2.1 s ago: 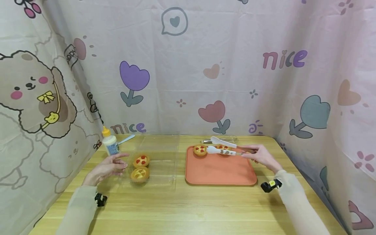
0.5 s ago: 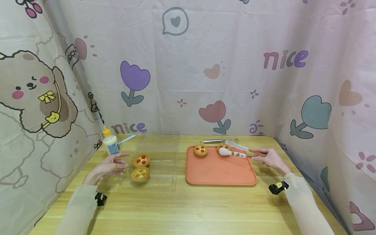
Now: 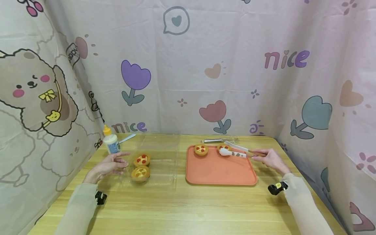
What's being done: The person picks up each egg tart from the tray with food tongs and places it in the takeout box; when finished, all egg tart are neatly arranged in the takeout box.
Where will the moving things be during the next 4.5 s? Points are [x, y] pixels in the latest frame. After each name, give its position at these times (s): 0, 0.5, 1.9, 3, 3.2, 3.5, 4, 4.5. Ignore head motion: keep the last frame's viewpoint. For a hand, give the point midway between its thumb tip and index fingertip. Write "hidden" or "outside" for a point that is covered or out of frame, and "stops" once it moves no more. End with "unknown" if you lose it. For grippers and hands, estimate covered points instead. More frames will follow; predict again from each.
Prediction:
white-tipped food tongs: [241, 151] [240, 151] [226, 151] [211, 154] [208, 154] [202, 152] [192, 151] [186, 153]
egg tart with red topping: [224, 149] [221, 149] [206, 150] [189, 153] [186, 153] [179, 151] [170, 151] [166, 153]
right hand: [250, 156] [249, 155] [234, 154] [218, 156] [214, 156] [208, 155] [197, 154] [190, 155]

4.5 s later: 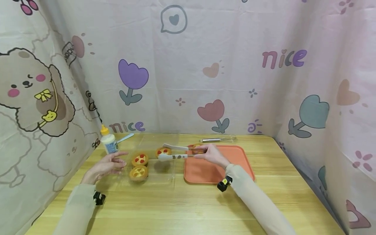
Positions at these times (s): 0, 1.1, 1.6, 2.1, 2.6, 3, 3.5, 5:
white-tipped food tongs: [184, 152] [176, 155] [175, 156] [177, 154] [177, 154] [179, 154] [186, 151] [216, 146]
egg tart with red topping: [164, 153] [157, 160] stops
right hand: [188, 155] [179, 155] [177, 155] [181, 154] [180, 155] [182, 155] [189, 152] [222, 148]

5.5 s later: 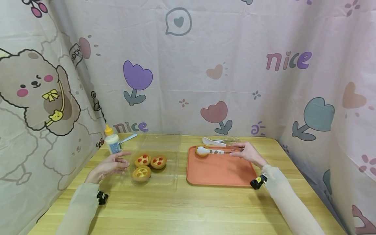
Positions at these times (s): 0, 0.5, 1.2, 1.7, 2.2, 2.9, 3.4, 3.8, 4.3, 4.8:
white-tipped food tongs: [221, 148] [220, 149] [219, 151] [219, 151] [217, 150] [212, 149] [202, 151] [195, 154] [188, 158] [186, 160]
egg tart with red topping: [202, 152] [202, 152] [202, 151] [201, 152] [197, 150] [190, 149] [180, 152] [173, 157] [167, 163] [165, 169]
right hand: [227, 151] [226, 152] [225, 154] [224, 153] [223, 152] [217, 151] [208, 152] [201, 155] [193, 158] [190, 160]

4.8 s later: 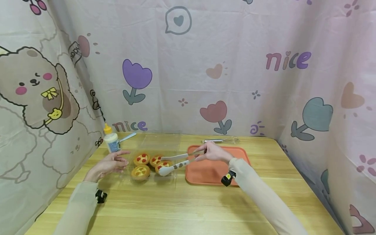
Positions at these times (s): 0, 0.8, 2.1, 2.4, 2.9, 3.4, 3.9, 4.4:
white-tipped food tongs: [185, 159] [185, 159] [194, 153] [201, 153] [211, 155] [222, 155] [234, 154] [243, 151]
right hand: [189, 159] [188, 157] [200, 155] [208, 156] [219, 158] [230, 159] [241, 159] [249, 158]

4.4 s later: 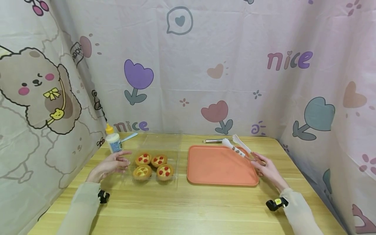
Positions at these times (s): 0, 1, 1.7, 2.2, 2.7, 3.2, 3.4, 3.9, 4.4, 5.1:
white-tipped food tongs: [244, 151] [261, 157] [264, 158] stops
right hand: [250, 158] [267, 163] [266, 166] [265, 169] [265, 170] [265, 171] [265, 170] [266, 166] [246, 162] [215, 158]

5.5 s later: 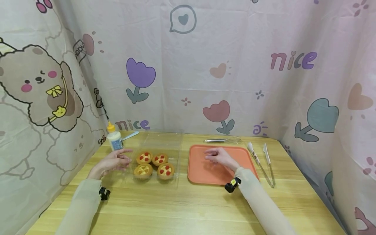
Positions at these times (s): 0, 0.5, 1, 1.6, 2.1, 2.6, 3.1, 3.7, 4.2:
left hand: [125, 157] [126, 154] [128, 146] [132, 144] [133, 143] [131, 141] [130, 142] [125, 140] [122, 145]
right hand: [202, 157] [190, 153] [180, 150] [176, 146] stops

